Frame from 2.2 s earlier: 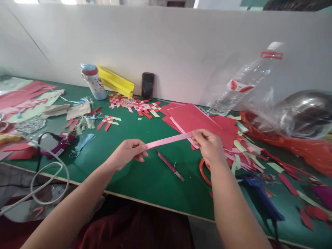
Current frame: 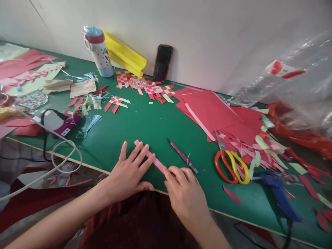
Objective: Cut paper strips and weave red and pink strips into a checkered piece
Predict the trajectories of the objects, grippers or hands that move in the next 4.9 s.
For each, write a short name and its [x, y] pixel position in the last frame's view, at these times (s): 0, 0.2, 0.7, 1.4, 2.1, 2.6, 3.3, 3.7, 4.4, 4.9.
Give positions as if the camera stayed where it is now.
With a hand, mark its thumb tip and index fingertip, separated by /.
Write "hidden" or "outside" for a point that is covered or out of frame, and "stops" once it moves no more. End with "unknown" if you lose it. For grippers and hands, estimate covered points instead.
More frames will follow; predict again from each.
slim magenta craft knife: [183, 156] [183, 156] [183, 156] [183, 156] [180, 154] [204, 176] [196, 195] [197, 201] [189, 194] [190, 192]
left hand: [153, 187]/[155, 156] [153, 185]/[155, 156] [154, 186]/[155, 156] [151, 177]/[157, 157] [164, 205]/[169, 173] [164, 199]/[168, 169] [161, 197]/[168, 168] [161, 195]/[168, 169] [161, 195]/[168, 168] [160, 195]/[171, 172]
right hand: [168, 180]/[163, 168] [165, 176]/[159, 164] [169, 180]/[163, 169] [174, 187]/[171, 174] [182, 156]/[182, 149] [213, 182]/[207, 171] [203, 206]/[195, 189] [205, 210]/[194, 195] [198, 202]/[188, 188] [197, 200]/[190, 185]

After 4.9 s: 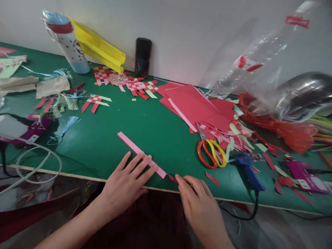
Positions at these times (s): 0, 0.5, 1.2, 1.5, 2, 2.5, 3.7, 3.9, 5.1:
right hand: [183, 188]/[176, 176] [182, 186]/[177, 176] [182, 184]/[176, 175] [183, 182]/[177, 175] [184, 180]/[177, 174] [183, 178]/[176, 173] [182, 179]/[175, 173] [182, 182]/[175, 176] [180, 180]/[174, 174]

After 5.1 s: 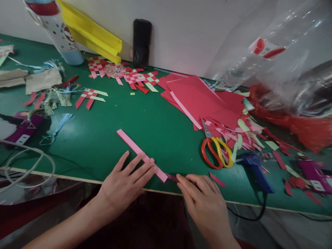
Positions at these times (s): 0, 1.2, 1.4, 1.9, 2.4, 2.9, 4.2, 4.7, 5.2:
slim magenta craft knife: [177, 181] [177, 179] [175, 178] [175, 180] [175, 180] [174, 179] [173, 175] stops
left hand: [148, 189]/[157, 168] [148, 189]/[157, 168] [147, 187]/[157, 167] [147, 184]/[157, 167] [147, 188]/[156, 166] [146, 184]/[157, 167] [147, 187]/[157, 167] [143, 181]/[153, 165] [145, 183]/[153, 164]
right hand: [182, 183]/[176, 176] [181, 181]/[176, 175] [180, 180]/[174, 174] [179, 182]/[173, 175] [179, 183]/[174, 176] [178, 181]/[173, 174] [177, 176]/[172, 171] stops

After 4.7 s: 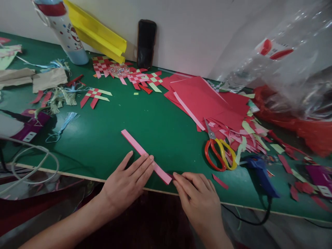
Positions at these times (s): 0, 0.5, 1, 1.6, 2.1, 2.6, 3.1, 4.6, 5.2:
folded pink paper strip: [146, 156] [146, 156] [146, 156] [146, 156] [148, 159] [149, 160] [149, 159] [149, 163] [149, 163]
slim magenta craft knife: [175, 177] [174, 176] [174, 175] [173, 172] [173, 177] [172, 176] [171, 174] [170, 175] [169, 172]
left hand: [146, 181]/[156, 165] [148, 183]/[156, 165] [147, 183]/[156, 165] [149, 186]/[156, 165] [146, 184]/[152, 162] stops
right hand: [178, 180]/[173, 175] [178, 179]/[175, 173] [178, 175]/[173, 171] [177, 174]/[173, 168] [177, 179]/[172, 174] [176, 177]/[171, 173] [175, 175]/[171, 171] [173, 177]/[169, 171] [171, 174]/[168, 169]

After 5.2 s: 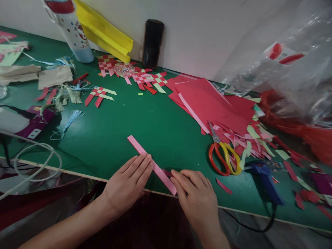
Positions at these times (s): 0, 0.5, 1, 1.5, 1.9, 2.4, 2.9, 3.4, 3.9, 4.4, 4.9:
left hand: [146, 182]/[154, 163] [144, 180]/[154, 163] [148, 183]/[155, 165] [148, 189]/[153, 164] [149, 190]/[153, 164] [149, 190]/[152, 164] [145, 194]/[152, 162] [145, 191]/[150, 160] stops

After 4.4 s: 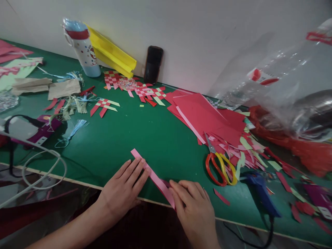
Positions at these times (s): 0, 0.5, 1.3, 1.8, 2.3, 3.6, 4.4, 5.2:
slim magenta craft knife: [171, 185] [171, 184] [170, 183] [170, 182] [170, 182] [163, 174] [167, 180] [167, 179]
right hand: [174, 188]/[170, 182] [175, 188]/[171, 182] [174, 186]/[171, 180] [173, 185]/[170, 179] [172, 184]/[169, 178] [165, 175]/[162, 171] [171, 183]/[167, 177] [172, 182]/[168, 177]

